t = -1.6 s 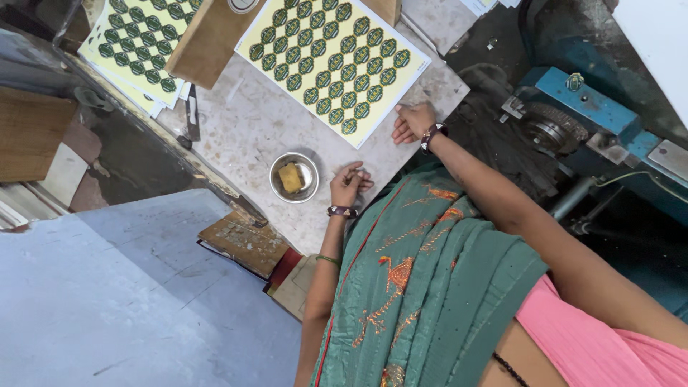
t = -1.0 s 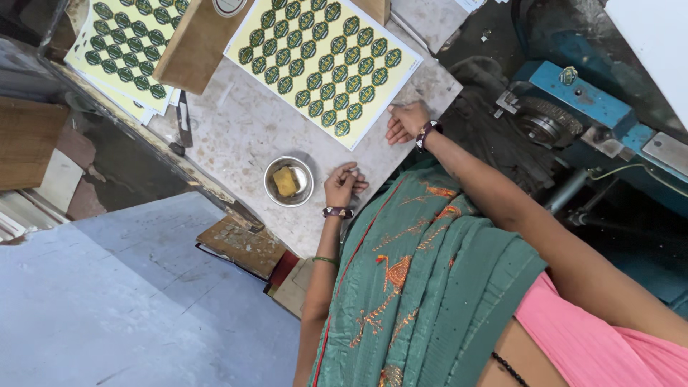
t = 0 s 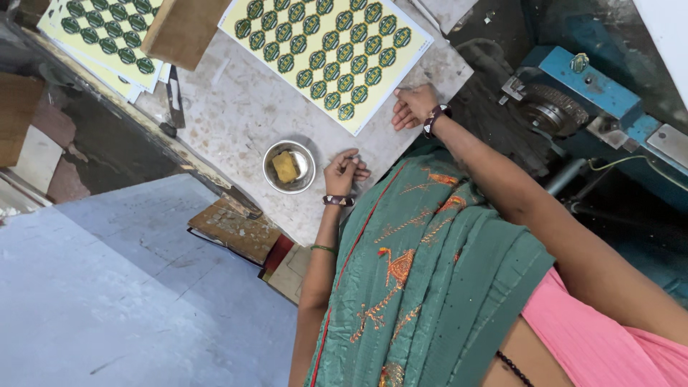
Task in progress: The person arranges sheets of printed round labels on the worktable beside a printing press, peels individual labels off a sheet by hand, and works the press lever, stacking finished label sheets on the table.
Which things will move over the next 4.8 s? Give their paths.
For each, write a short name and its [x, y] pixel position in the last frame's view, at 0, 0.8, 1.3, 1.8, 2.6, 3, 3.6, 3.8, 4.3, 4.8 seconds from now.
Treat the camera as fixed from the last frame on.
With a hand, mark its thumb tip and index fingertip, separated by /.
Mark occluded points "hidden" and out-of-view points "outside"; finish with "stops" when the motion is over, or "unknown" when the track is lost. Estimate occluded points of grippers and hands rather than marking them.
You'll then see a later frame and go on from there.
left hand: [357, 154]/[360, 144] [349, 155]/[352, 146] [349, 156]/[352, 146] [347, 156]/[350, 147] [340, 160]/[342, 150] [330, 161]/[334, 158] [327, 170]/[313, 162] [342, 173]/[301, 159] [352, 187]/[299, 166] [354, 182]/[302, 163]
right hand: [389, 86]/[391, 108] [387, 90]/[386, 111] [386, 91]/[387, 111] [385, 91]/[386, 112] [379, 97]/[380, 118] [374, 116]/[372, 126] [537, 49]/[550, 28] [500, 74]/[515, 64] [478, 91]/[512, 56] [486, 89]/[517, 50]

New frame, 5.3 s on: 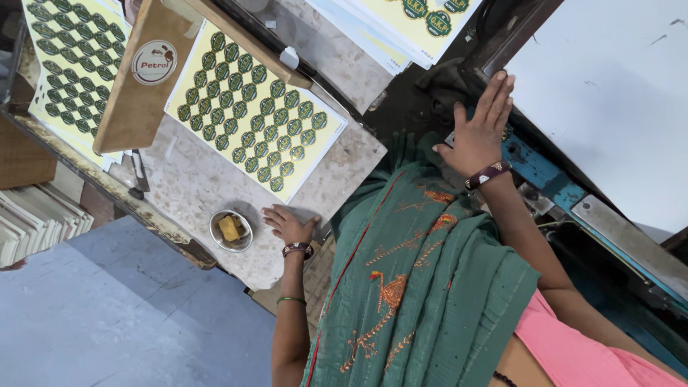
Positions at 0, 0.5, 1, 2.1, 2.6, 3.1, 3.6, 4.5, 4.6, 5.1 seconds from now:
left hand: [320, 217]/[269, 202] [322, 215]/[269, 200] [323, 214]/[270, 201] [319, 210]/[266, 195] [326, 205]/[275, 191] [329, 202]/[276, 188] [331, 201]/[278, 188] [337, 201]/[285, 190] stops
right hand: [434, 147]/[459, 107] [436, 143]/[461, 103] [445, 152]/[461, 111] [439, 149]/[455, 112] [451, 143]/[467, 99] [458, 139]/[473, 94] [462, 136]/[476, 92] [463, 133]/[481, 87] [465, 132]/[484, 86] [464, 126]/[488, 76]

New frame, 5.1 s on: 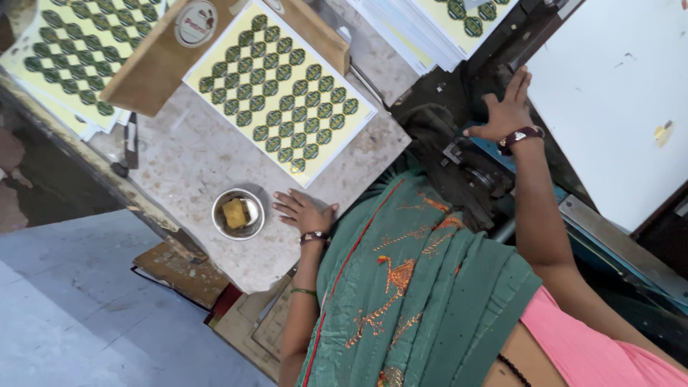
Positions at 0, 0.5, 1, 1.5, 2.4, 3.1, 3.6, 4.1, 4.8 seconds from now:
stack of yellow sheets with green labels: [279, 92] [279, 92] [279, 92] [279, 92] [279, 92] [279, 92] [279, 92] [279, 92] [302, 106]
left hand: [338, 205]/[285, 190] [336, 205]/[286, 187] [333, 207]/[285, 186] [334, 207]/[284, 188] [332, 209]/[289, 187] [312, 187]/[291, 176] [311, 182]/[294, 168] [317, 175]/[295, 162] [299, 150]/[291, 157]
right hand: [464, 135]/[483, 96] [462, 128]/[482, 93] [455, 128]/[481, 94] [447, 123]/[474, 92] [375, 186]/[361, 145] [369, 127]/[367, 101] [365, 116]/[353, 88] [376, 103]/[362, 76] [345, 87]/[340, 83]

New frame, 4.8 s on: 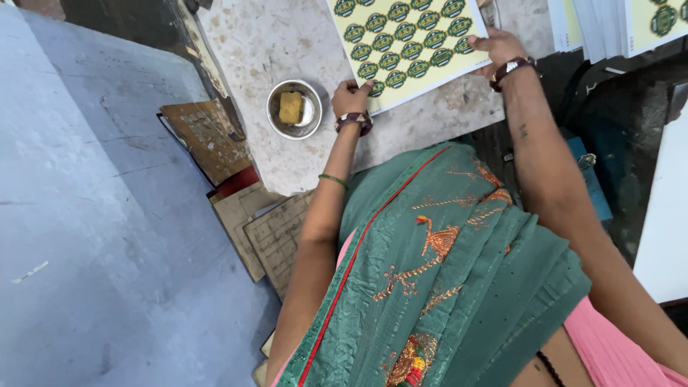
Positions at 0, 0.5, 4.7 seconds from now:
left hand: [373, 74]/[359, 78] [359, 27]/[353, 20] [349, 64]/[353, 59]
right hand: [459, 26]/[455, 19] [444, 15]/[441, 11] [563, 7]/outside

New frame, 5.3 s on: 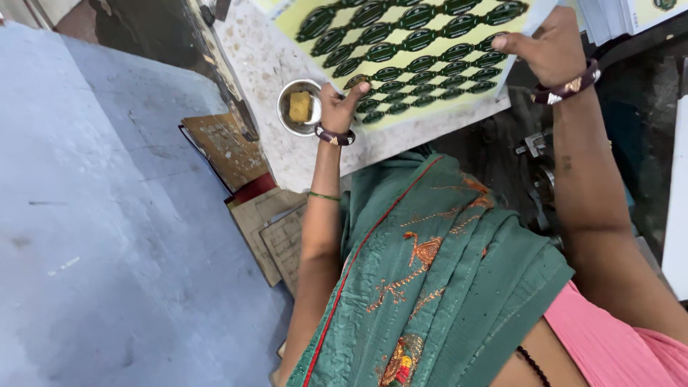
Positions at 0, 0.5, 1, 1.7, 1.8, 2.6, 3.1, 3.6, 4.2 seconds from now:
stack of yellow sheets with green labels: [414, 45] [462, 62] [468, 123] [462, 146] [452, 146] [498, 104] [427, 82] [424, 31] [405, 25]
left hand: [368, 85]/[366, 80] [372, 99]/[356, 79] [379, 114]/[352, 88] [388, 115]/[364, 89] [386, 113]/[366, 89] [394, 58]/[406, 48] [400, 41]/[401, 42] outside [361, 39]/[335, 15]
right hand: [504, 45]/[511, 43] [490, 71]/[496, 64] [521, 77]/[500, 52] [495, 93]/[494, 61] [494, 92]/[493, 59] [581, 158]/[678, 143] [516, 124]/[547, 101] [448, 83]/[457, 68] [434, 84]/[433, 81]

